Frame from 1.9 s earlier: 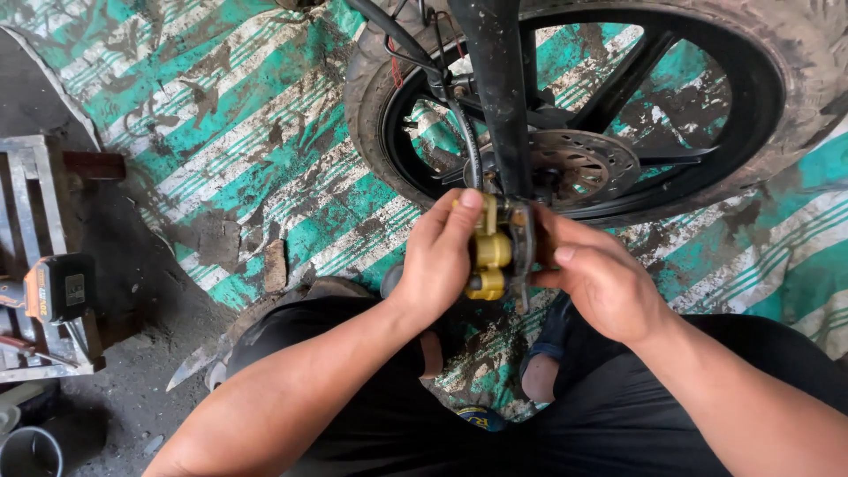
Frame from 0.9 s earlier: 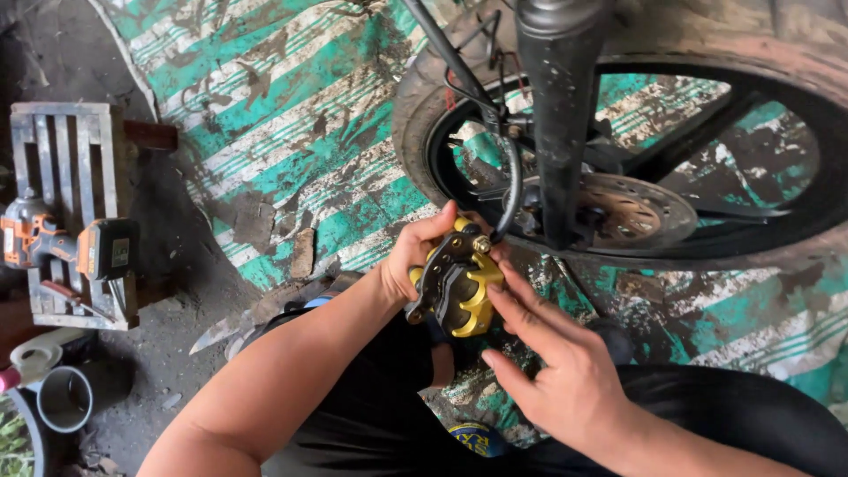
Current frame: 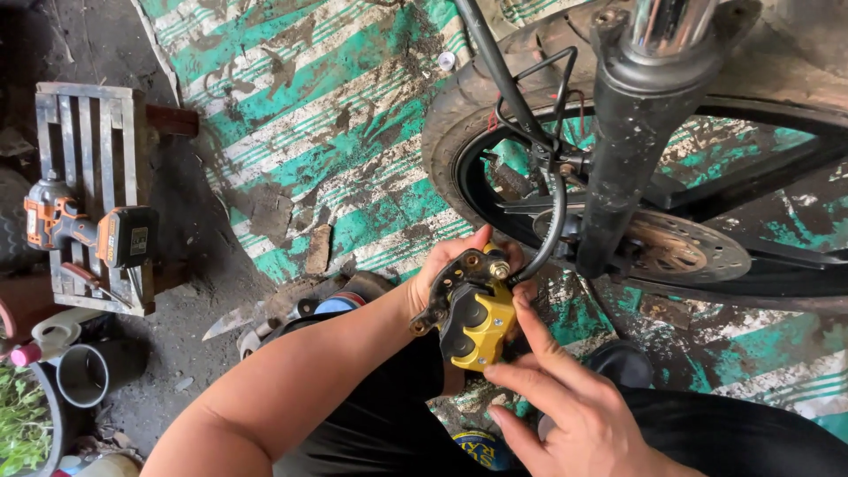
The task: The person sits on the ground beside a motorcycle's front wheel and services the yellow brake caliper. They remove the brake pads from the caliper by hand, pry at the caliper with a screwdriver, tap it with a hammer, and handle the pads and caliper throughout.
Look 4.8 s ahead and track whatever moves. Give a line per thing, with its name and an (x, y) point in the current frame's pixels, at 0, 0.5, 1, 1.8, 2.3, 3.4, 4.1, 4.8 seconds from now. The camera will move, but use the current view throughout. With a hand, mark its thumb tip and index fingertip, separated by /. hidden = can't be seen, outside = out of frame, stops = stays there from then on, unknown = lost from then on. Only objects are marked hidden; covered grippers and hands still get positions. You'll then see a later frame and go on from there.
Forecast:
yellow brake caliper: (472, 311) (485, 316) (501, 319) (503, 318) (505, 316) (508, 318) (534, 317) (554, 312)
left hand: (489, 225)/(509, 266) (491, 224)/(519, 268) (500, 230)/(533, 265) (502, 232)/(534, 264) (503, 231)/(535, 261) (505, 230)/(537, 259) (514, 233)/(550, 253) (524, 224)/(564, 260)
right hand: (498, 418)/(492, 382) (523, 413)/(527, 400) (551, 406)/(555, 394) (556, 403)/(558, 389) (559, 309)/(549, 270) (554, 302)/(545, 275) (586, 301)/(570, 267) (567, 382)/(600, 298)

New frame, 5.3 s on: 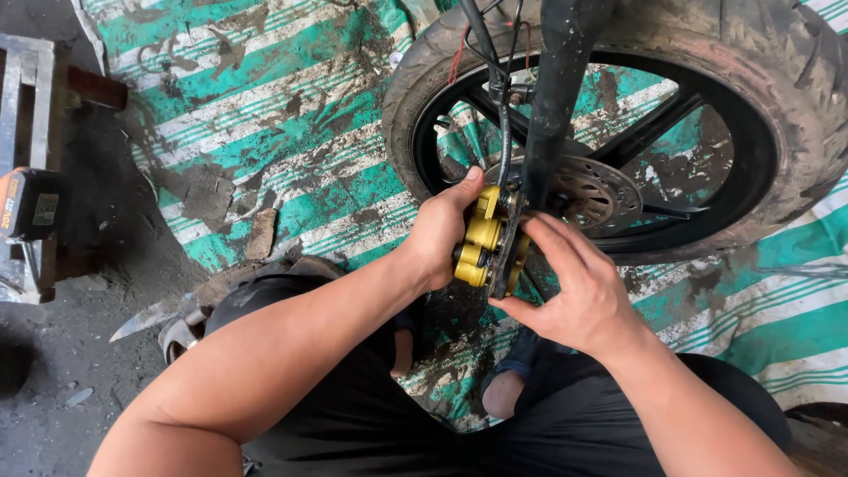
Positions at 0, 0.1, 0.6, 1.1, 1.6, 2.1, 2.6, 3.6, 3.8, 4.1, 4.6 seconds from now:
yellow brake caliper: (493, 241) (492, 240) (498, 238) (502, 236) (503, 230) (491, 233) (516, 216) (549, 206) (552, 187) (558, 175) (576, 156)
left hand: (472, 170)/(498, 201) (472, 170)/(498, 201) (476, 169)/(503, 199) (486, 162)/(501, 187) (487, 174)/(498, 177) (465, 180)/(480, 185) (476, 145)/(499, 169) (534, 172)/(488, 132) (299, 204)/(310, 162) (271, 383)/(272, 377) (303, 375)/(302, 370)
right hand: (500, 298)/(527, 222) (498, 298)/(527, 220) (507, 297)/(534, 206) (503, 307)/(542, 204) (539, 238)/(538, 228) (517, 275)/(518, 236) (550, 260)/(544, 236) (564, 222)/(540, 193) (571, 194)/(536, 175) (570, 164)/(530, 172) (585, 152)/(558, 151)

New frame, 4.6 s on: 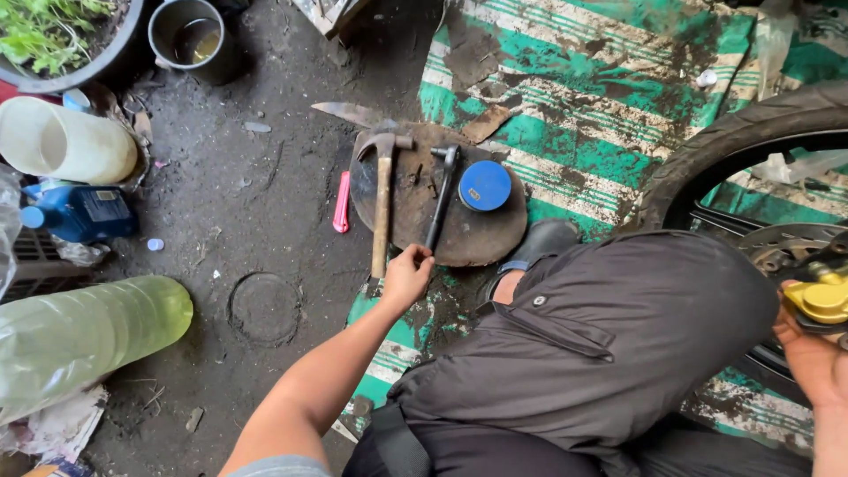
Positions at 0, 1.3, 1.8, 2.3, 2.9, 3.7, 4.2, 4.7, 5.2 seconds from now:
yellow brake caliper: (822, 297) (768, 401) (762, 404) outside (834, 316) outside (829, 299) (817, 307) (794, 297)
screwdriver with reddish-brown handle: outside outside outside (760, 332) (783, 411) (795, 409) outside outside outside
left hand: (429, 261)/(426, 257) (316, 25)/(302, 10) (308, 14)/(318, 3) (630, 301)/(658, 311) (777, 358)/(767, 356) (789, 331)/outside (760, 323)/outside (748, 325)/outside (735, 321)/(835, 281)
right hand: (842, 299)/(800, 281) (773, 385)/(756, 366) (771, 401)/(759, 375) outside (777, 421)/(780, 327) (783, 418)/(797, 322) outside (842, 441)/(837, 409) outside/(827, 377)

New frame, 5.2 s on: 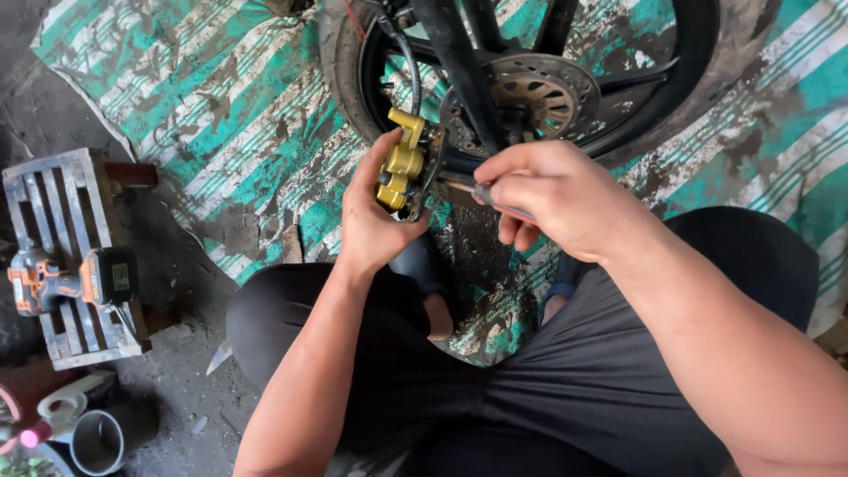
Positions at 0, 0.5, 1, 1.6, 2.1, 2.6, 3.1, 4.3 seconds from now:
yellow brake caliper: (409, 166) (407, 162) (404, 168) (417, 176) (418, 179) (415, 178) (422, 181) (426, 177)
screwdriver with reddish-brown handle: (485, 196) (469, 196) (465, 207) (471, 210) (482, 210) (492, 209) (497, 209) (472, 219)
left hand: (421, 215)/(398, 136) (420, 190)/(384, 139) (419, 159)/(410, 147) (418, 146)/(433, 145) (414, 147)/(435, 145) (412, 146)/(440, 150) (422, 147)/(441, 152) (424, 138)/(438, 151)
right hand: (497, 188)/(478, 183) (478, 212)/(461, 191) (458, 235)/(466, 205) (457, 240)/(465, 209) (479, 241)/(475, 212) (502, 237)/(482, 208) (514, 226)/(488, 207) (480, 257)/(468, 219)

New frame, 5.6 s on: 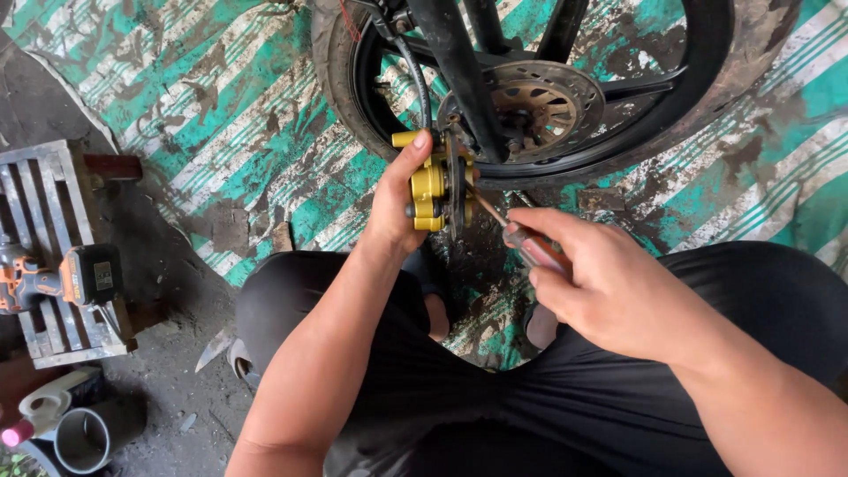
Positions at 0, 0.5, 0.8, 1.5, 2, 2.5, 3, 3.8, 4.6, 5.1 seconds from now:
screwdriver with reddish-brown handle: (515, 235) (550, 260) (510, 256) (499, 251) (485, 262) (482, 261) (480, 260) (534, 231) (505, 217) (482, 236)
left hand: (418, 137)/(458, 151) (405, 132)/(459, 147) (406, 132)/(458, 143) (407, 135)/(455, 144) (402, 140)/(454, 144) (400, 140)/(448, 143) (402, 140)/(446, 144) (402, 135)/(450, 146) (413, 149)/(453, 150) (407, 146)/(448, 147)
right hand: (539, 281)/(507, 227) (592, 308)/(545, 260) (534, 301)/(503, 253) (518, 292)/(488, 246) (491, 302)/(472, 251) (486, 297)/(471, 248) (487, 297)/(472, 244) (568, 276)/(520, 234) (534, 253)/(491, 221) (489, 267)/(472, 227)

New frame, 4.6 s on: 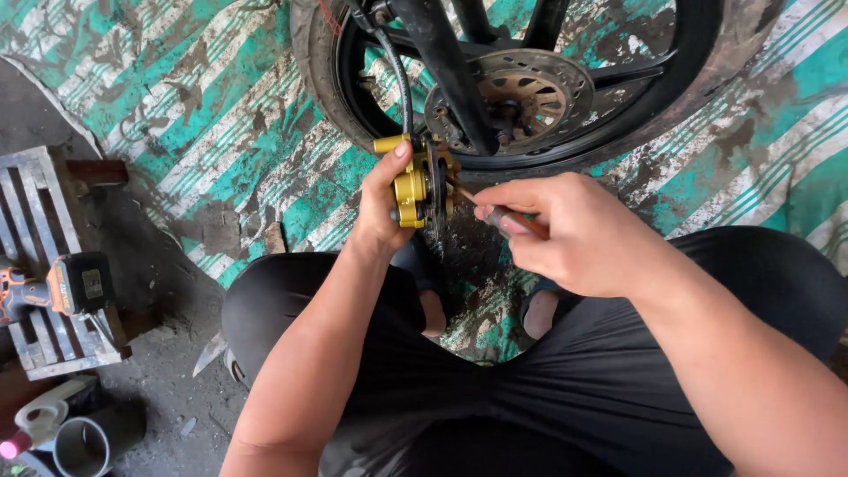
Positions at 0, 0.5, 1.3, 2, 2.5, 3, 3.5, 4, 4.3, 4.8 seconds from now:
yellow brake caliper: (421, 184) (416, 180) (415, 181) (416, 187) (413, 165) (457, 131) (476, 117) (480, 123) (478, 128) (472, 133)
screwdriver with reddish-brown handle: (494, 215) (471, 234) (460, 244) (538, 216) (484, 140) (511, 219) (513, 215) (520, 208) (517, 210) (541, 176)
left hand: (400, 146)/(442, 146) (394, 143)/(436, 142) (392, 145)/(433, 143) (389, 139)/(437, 157) (362, 117)/(451, 132) (392, 137)/(475, 145) (455, 168)/(475, 171) (448, 159)/(475, 147) (445, 165)/(472, 152) (445, 188)/(458, 145)
right hand: (524, 250)/(481, 218) (479, 265)/(461, 225) (449, 274)/(448, 225) (568, 280)/(533, 211) (458, 249)/(457, 133) (487, 202)/(482, 144) (506, 181)/(502, 138) (509, 192)/(492, 116) (512, 187)/(488, 133) (520, 214)/(494, 110)

